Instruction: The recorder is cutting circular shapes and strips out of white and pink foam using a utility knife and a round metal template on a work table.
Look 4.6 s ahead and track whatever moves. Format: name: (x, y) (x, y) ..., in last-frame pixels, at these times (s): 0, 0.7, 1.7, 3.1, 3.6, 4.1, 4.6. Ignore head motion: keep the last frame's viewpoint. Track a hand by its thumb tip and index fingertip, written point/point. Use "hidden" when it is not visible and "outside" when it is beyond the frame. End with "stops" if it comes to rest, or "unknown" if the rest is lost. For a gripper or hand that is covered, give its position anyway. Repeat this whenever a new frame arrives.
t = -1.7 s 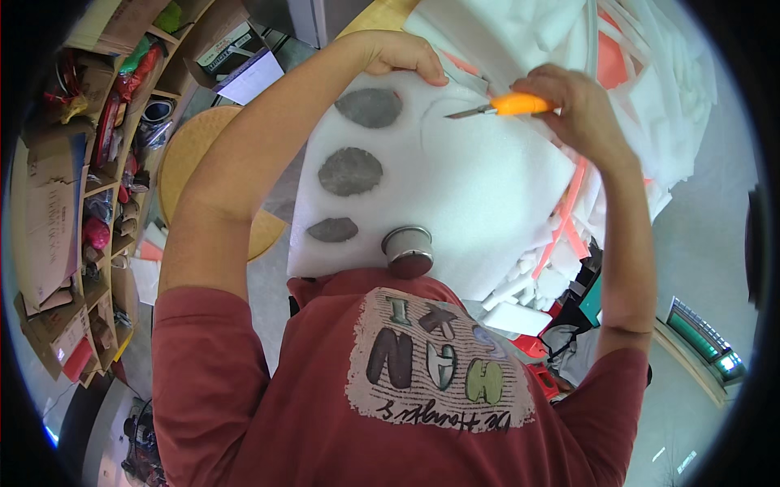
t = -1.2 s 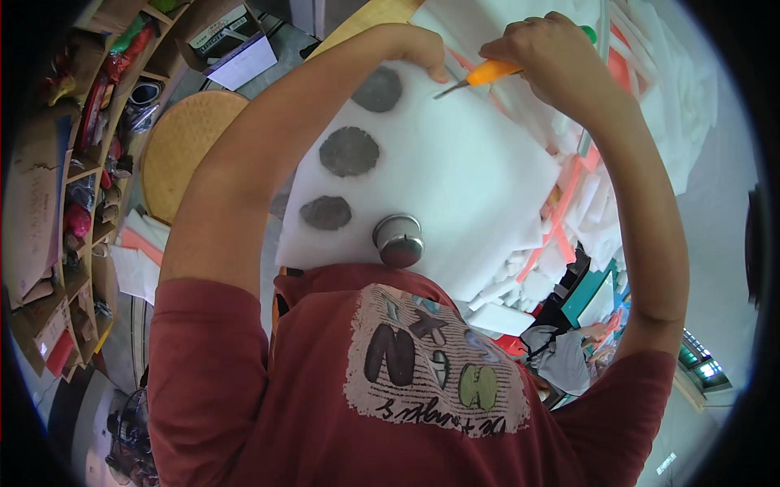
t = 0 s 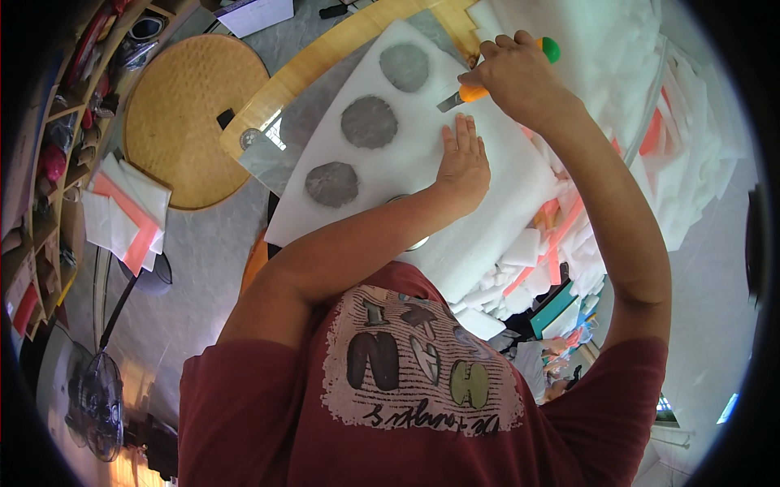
orange and green utility knife: (487, 85) (467, 77) (484, 70) (504, 102) (506, 117) (514, 126) (510, 150)
right hand: (492, 80)/(475, 80) (474, 77)/(465, 77) (491, 71)/(470, 70) (507, 116)/(510, 106) (512, 132)/(516, 125) (511, 132)/(516, 134) (499, 147)/(509, 155)

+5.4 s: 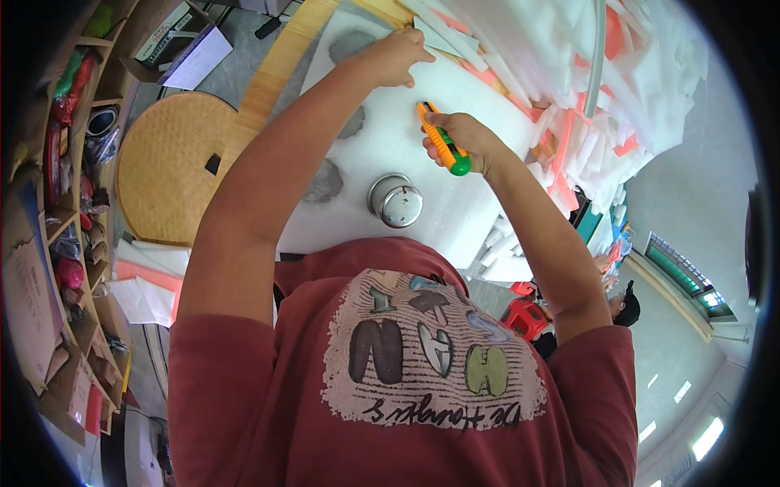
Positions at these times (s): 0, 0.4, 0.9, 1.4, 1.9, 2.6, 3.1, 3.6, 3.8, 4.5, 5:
orange and green utility knife: (442, 139) (423, 134) (434, 138) (465, 163) (468, 121) (473, 128) (476, 125) (466, 114) (458, 114) (458, 110) (455, 152)
white foam sheet with round holes: (408, 150) (408, 150) (408, 150) (406, 140) (416, 152) (422, 150) (429, 149) (422, 147) (419, 147) (414, 150) (407, 145)
white foam disc: hidden hidden hidden hidden (485, 94) (485, 94) (485, 94) (485, 94) (485, 94) (470, 91) (438, 73)
left hand: (405, 83)/(434, 62) (403, 71)/(425, 57) (408, 75)/(425, 59) (388, 72)/(369, 63) (430, 45)/(404, 51) (443, 39)/(426, 39) (454, 41)/(435, 43) (434, 45)/(380, 28) (427, 47)/(384, 36) (409, 74)/(416, 56) (405, 55)/(383, 32)
right hand: (426, 116)/(425, 130) (413, 106)/(408, 120) (423, 111)/(413, 124) (457, 151)/(455, 148) (450, 112)/(458, 110) (457, 128)/(464, 104) (461, 128)/(464, 98) (451, 117)/(457, 90) (447, 118)/(452, 84) (453, 107)/(448, 91) (460, 153)/(462, 123)

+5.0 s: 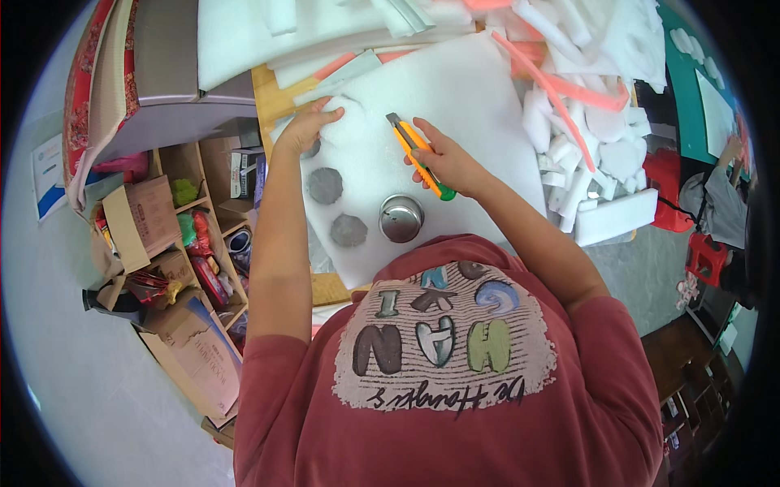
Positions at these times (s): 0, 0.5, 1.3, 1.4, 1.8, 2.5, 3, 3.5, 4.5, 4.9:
orange and green utility knife: (420, 156) (418, 159) (392, 154) (392, 155) (391, 153) (389, 152) (415, 150) (419, 144) (384, 131) (390, 128)
white foam disc: (345, 121) (340, 124) (339, 123) (338, 124) (338, 125) (330, 129) (333, 127) (336, 122) (342, 124) (343, 124)
left hand: (344, 112)/(332, 100) (346, 111)/(345, 99) (349, 112)/(346, 95) (350, 112)/(346, 94) (350, 111)/(342, 93) (348, 117)/(350, 97) (352, 100)/(348, 101) (352, 91)/(346, 100) stops
right hand: (416, 158)/(415, 124) (412, 166)/(411, 128) (378, 154)/(381, 140) (378, 153)/(381, 142) (377, 155)/(383, 136) (377, 155)/(381, 134) (406, 155)/(400, 129) (439, 155)/(401, 135) (404, 133)/(374, 128) (412, 135)/(377, 129)

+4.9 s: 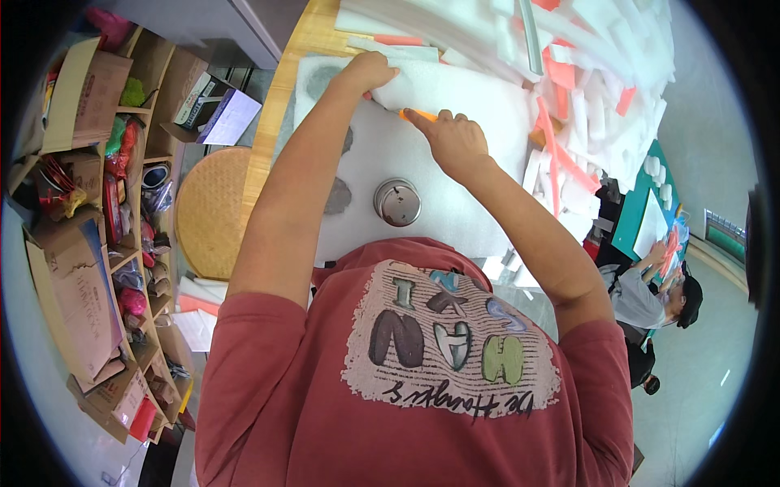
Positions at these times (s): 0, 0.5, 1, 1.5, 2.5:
orange and green utility knife: (424, 118) (426, 112) (434, 107) (434, 93) (482, 172)
white foam disc: (392, 90) (392, 92) (389, 94) (384, 93) (402, 115)
left hand: (399, 73)/(381, 76) (398, 74)/(384, 76) (393, 75)/(384, 76) (389, 77)/(384, 72) (392, 98)/(391, 85)
right hand: (441, 134)/(410, 113) (442, 128)/(414, 112) (444, 117)/(417, 107) (446, 95)/(419, 96) (457, 178)/(460, 164)

